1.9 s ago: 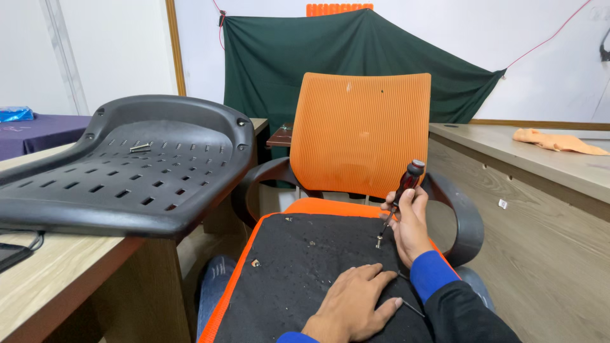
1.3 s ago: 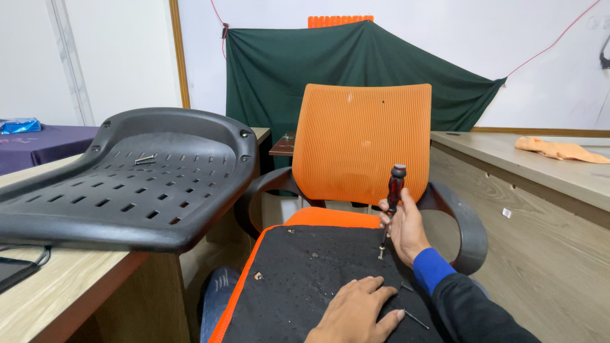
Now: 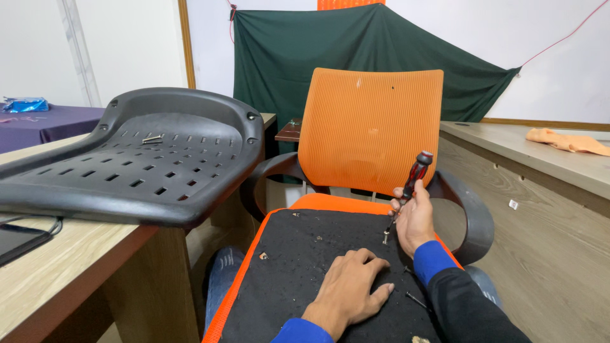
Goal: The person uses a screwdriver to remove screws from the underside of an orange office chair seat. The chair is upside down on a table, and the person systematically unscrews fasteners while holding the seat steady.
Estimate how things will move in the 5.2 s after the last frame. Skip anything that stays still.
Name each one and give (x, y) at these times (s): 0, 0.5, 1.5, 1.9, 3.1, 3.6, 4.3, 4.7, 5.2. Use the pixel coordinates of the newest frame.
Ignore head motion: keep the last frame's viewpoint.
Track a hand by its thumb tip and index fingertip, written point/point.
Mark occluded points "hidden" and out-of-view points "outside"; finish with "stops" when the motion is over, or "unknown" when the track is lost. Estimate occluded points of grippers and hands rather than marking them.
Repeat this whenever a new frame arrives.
red and black screwdriver: (411, 184) (421, 189) (416, 185) (407, 184) (423, 188) (417, 187) (410, 184) (408, 182) (389, 179)
right hand: (422, 178)/(405, 182) (442, 184)/(411, 190) (435, 179)/(407, 185) (422, 181)/(399, 185) (427, 185)/(411, 190) (417, 183)/(410, 185) (421, 185)/(400, 186) (413, 177)/(400, 184) (387, 176)/(389, 176)

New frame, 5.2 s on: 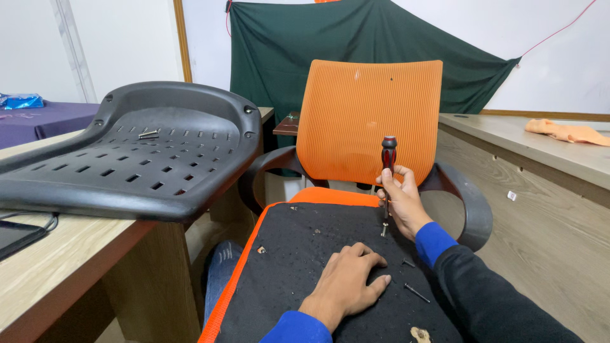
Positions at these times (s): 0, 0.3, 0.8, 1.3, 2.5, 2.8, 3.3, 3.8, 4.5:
red and black screwdriver: (388, 174) (396, 175) (396, 176) (399, 176) (396, 175) (392, 175) (394, 174) (394, 177) (403, 175)
right hand: (386, 171)/(388, 171) (410, 159)/(387, 171) (410, 161)/(394, 168) (395, 171)/(396, 171) (407, 162)/(393, 168) (399, 161)/(391, 171) (403, 162)/(385, 174) (408, 161)/(387, 177) (414, 162)/(401, 170)

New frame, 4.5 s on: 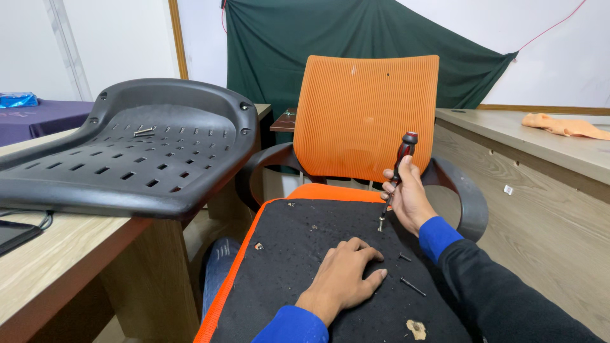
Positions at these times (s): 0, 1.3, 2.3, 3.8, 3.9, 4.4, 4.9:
red and black screwdriver: (399, 170) (423, 179) (399, 202) (404, 209) (404, 205) (348, 171) (341, 184)
orange and black seat cushion: (332, 278) (332, 278) (332, 278) (354, 277) (356, 276) (359, 281) (363, 276)
long silver screw: (380, 224) (382, 223) (384, 254) (362, 264) stops
left hand: (383, 275)/(379, 260) (384, 274)/(380, 259) (383, 273)/(374, 246) (304, 243)/(276, 225) (297, 245)/(270, 226) (296, 257)/(268, 238) (324, 257)/(306, 235)
right hand: (411, 157)/(398, 165) (444, 168)/(421, 170) (414, 177)/(399, 189) (417, 196)/(401, 196) (414, 188)/(400, 188) (344, 163)/(343, 156) (333, 181)/(354, 137)

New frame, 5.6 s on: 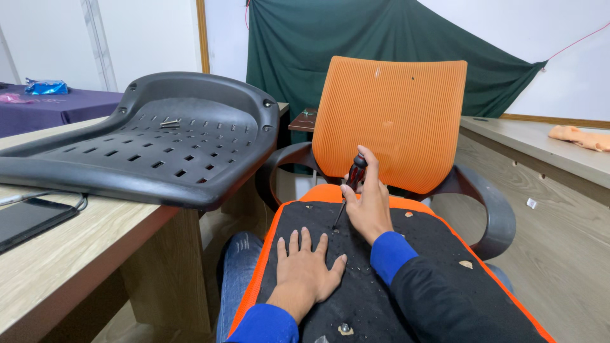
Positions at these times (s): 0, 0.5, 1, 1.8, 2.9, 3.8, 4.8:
red and black screwdriver: (351, 185) (361, 185) (383, 209) (373, 191) (359, 188) stops
right hand: (344, 188)/(363, 147) (353, 187)/(377, 149) (383, 205)/(417, 187) (366, 188)/(399, 155) (356, 179)/(371, 154) (382, 171)/(362, 169) (370, 163)/(359, 166)

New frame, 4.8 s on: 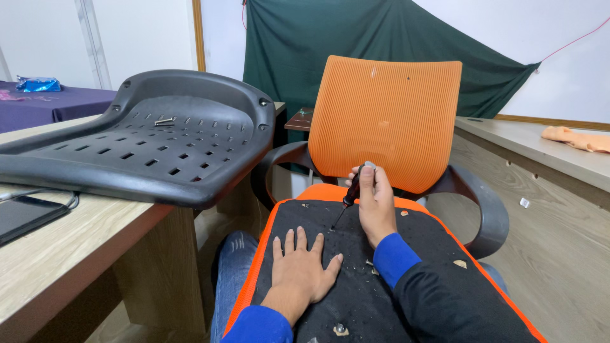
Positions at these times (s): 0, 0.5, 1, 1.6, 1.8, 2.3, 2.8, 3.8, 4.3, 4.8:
right hand: (365, 163)/(354, 165) (367, 174)/(373, 156) (357, 175)/(368, 162) (342, 181)/(356, 159) (353, 176)/(362, 149) (356, 176)/(359, 151) (368, 175)/(369, 155) (357, 180)/(363, 156) (370, 170)/(363, 172) (386, 165)/(370, 177)

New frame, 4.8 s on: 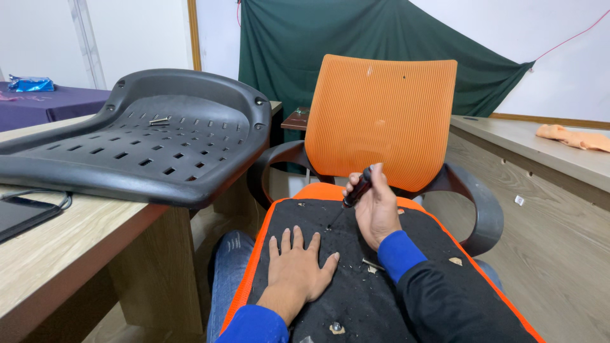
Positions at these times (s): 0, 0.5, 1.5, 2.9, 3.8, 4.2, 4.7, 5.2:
right hand: (383, 163)/(367, 175) (387, 165)/(361, 176) (382, 168)/(360, 176) (388, 169)/(356, 177) (387, 166)/(354, 178) (387, 167)/(363, 174) (401, 167)/(368, 178) (392, 167)/(363, 176)

